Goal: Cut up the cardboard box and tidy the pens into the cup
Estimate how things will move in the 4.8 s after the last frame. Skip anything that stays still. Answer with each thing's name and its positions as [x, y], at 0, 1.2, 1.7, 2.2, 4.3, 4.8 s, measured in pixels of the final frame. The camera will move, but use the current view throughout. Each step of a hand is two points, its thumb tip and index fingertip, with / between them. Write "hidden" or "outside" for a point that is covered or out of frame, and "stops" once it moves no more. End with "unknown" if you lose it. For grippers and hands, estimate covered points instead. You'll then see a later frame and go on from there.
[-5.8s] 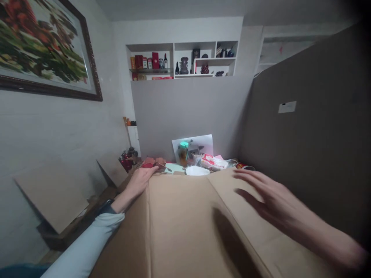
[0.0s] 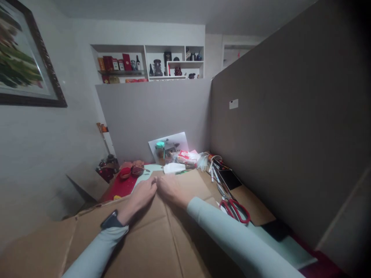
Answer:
flattened cardboard box: [154, 236] [178, 220] [184, 202] [189, 188] [197, 193] [197, 193]
bunch of white pens: [215, 174] [215, 174] [215, 174] [215, 174] [212, 163] [209, 160]
left hand: [154, 184]/[157, 188] [169, 194]/[172, 196] unknown
right hand: [155, 188]/[159, 186] [172, 196]/[175, 197] [211, 165]/[211, 162] [213, 160]/[214, 157] [210, 171]/[212, 163] [210, 165]/[211, 161]

